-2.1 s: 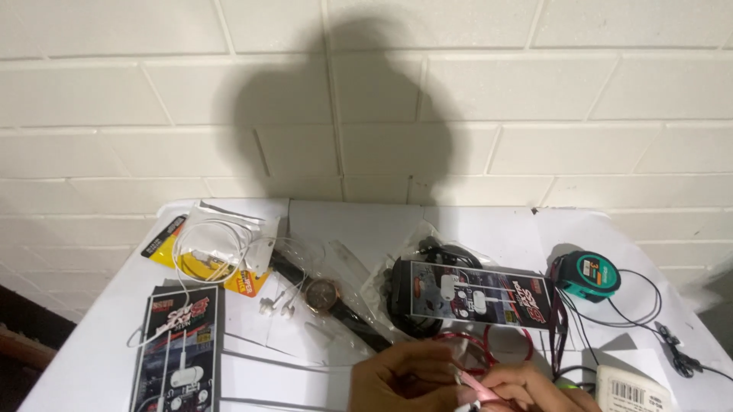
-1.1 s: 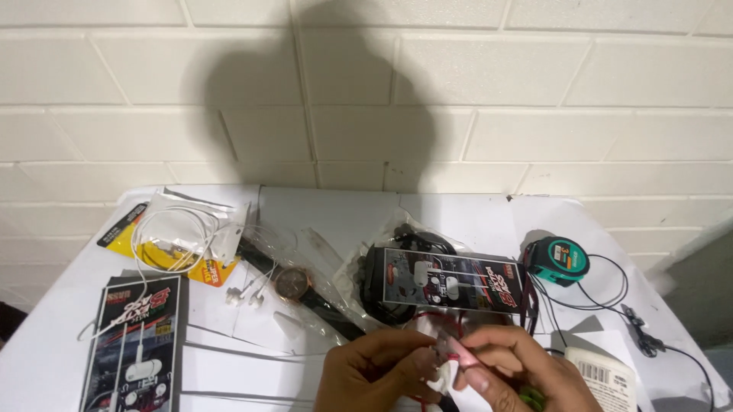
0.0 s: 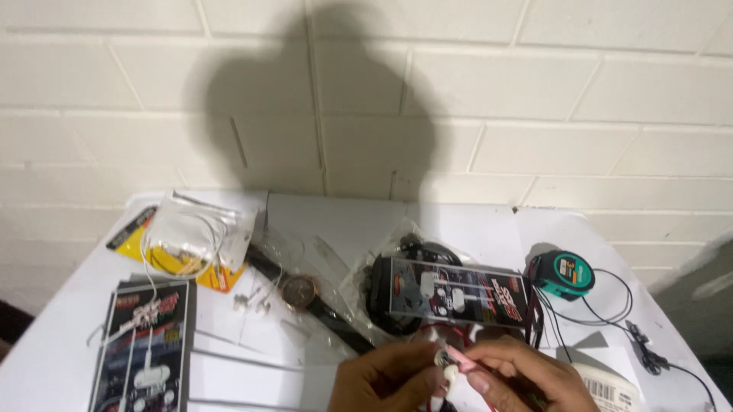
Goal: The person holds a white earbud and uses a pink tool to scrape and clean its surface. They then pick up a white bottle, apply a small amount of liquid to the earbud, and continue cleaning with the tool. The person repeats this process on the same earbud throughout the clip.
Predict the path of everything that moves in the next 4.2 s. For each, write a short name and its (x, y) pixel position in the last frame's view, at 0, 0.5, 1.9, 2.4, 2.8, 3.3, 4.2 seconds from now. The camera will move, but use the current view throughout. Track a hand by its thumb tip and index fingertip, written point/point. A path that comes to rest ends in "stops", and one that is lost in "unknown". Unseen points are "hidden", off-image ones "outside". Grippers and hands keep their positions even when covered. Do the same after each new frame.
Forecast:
white earbud: (450, 373) hidden (452, 381) (452, 376) (453, 376) (452, 389) (439, 360)
right hand: (468, 381)/(458, 353) (463, 372)/(453, 351) (465, 383)/(453, 354) (468, 383)/(455, 356) (468, 381)/(455, 352) (472, 383)/(454, 370) (460, 377)/(426, 338)

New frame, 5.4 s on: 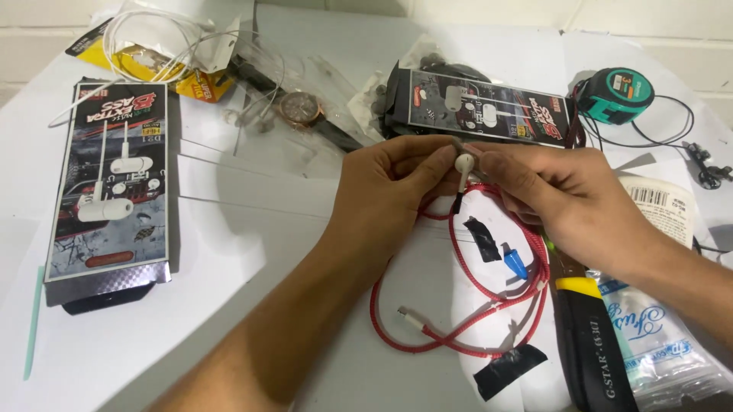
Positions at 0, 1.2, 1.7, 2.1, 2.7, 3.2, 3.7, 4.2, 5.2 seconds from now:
white earbud: (464, 165) (479, 179) (482, 177) (476, 173) (474, 175) (473, 176) (478, 187) (480, 181) (473, 170)
left hand: (454, 155)/(463, 145) (472, 166)/(477, 156) (473, 168)/(480, 159) (465, 161)/(469, 152) (467, 165)/(457, 139) (471, 165)/(469, 156) (481, 176)/(477, 161) (478, 171)/(478, 153) (473, 170)/(468, 144)
right hand: (492, 164)/(457, 161) (496, 157)/(487, 221) (500, 154)/(474, 213) (500, 155)/(474, 211) (498, 157)/(476, 216) (499, 159)/(494, 219) (500, 164)/(494, 223) (516, 170)/(481, 223) (495, 178)/(478, 173)

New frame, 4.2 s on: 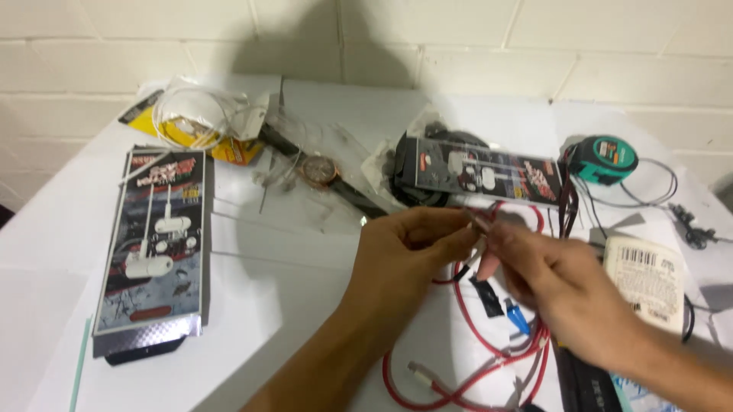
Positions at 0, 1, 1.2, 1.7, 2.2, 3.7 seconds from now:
pink scraping tool: (482, 223) (481, 220) (478, 219) (481, 221) (481, 220) (653, 314)
white bottle with barcode label: (645, 282) (645, 282) (645, 282) (645, 282) (645, 282) (643, 317)
left hand: (477, 236)/(477, 218) (472, 236)/(467, 210) (473, 237)/(466, 204) (476, 238)/(468, 208) (473, 233)/(469, 208) (477, 233)/(477, 218)
right hand: (511, 234)/(482, 280) (492, 241)/(477, 235) (494, 241)/(472, 214) (502, 244)/(476, 206) (497, 242)/(478, 199) (713, 331)/(603, 298)

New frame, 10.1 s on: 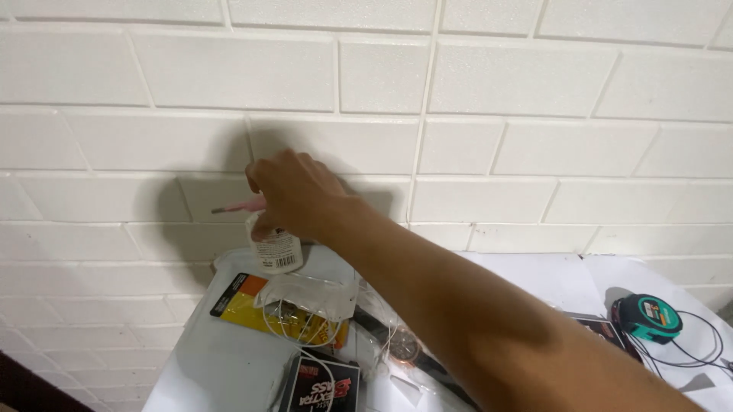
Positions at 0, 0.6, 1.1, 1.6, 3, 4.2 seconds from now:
pink scraping tool: (243, 206) (345, 222) outside outside outside outside
right hand: (259, 239)/(264, 196) (335, 240)/(338, 210) outside outside outside outside

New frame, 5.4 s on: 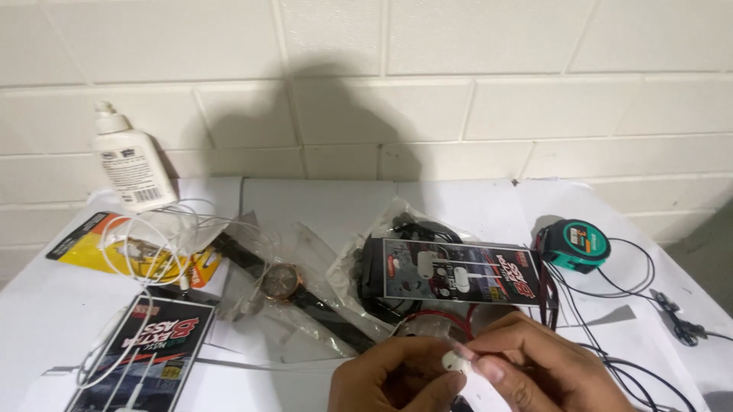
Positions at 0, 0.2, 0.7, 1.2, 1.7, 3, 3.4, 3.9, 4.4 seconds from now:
white earbud: (454, 362) (456, 361) (455, 364) (454, 370) (456, 370) (458, 368) (466, 375) stops
left hand: (465, 378)/(457, 346) (463, 376)/(454, 353) (465, 378)/(456, 362) (459, 382)/(458, 366) (464, 381)/(465, 364) (439, 346)/(459, 344) (446, 354)/(467, 362) (441, 353)/(463, 353) (452, 358)/(470, 373)

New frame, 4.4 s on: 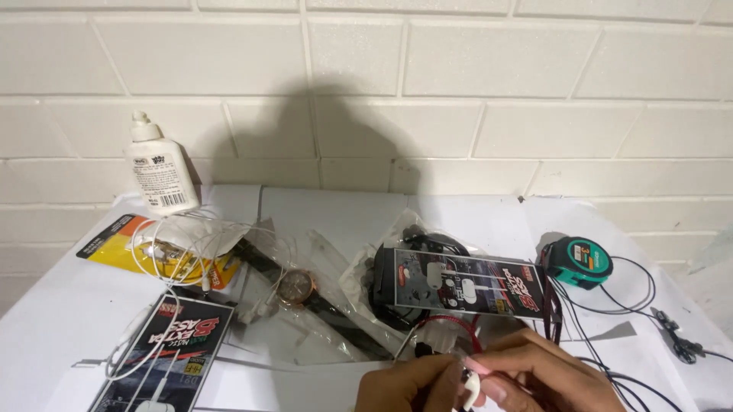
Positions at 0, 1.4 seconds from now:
pink scraping tool: (478, 366) (491, 355)
left hand: (460, 366)/(477, 381) (469, 378)/(485, 370)
right hand: (481, 380)/(466, 360) (500, 371)/(485, 353)

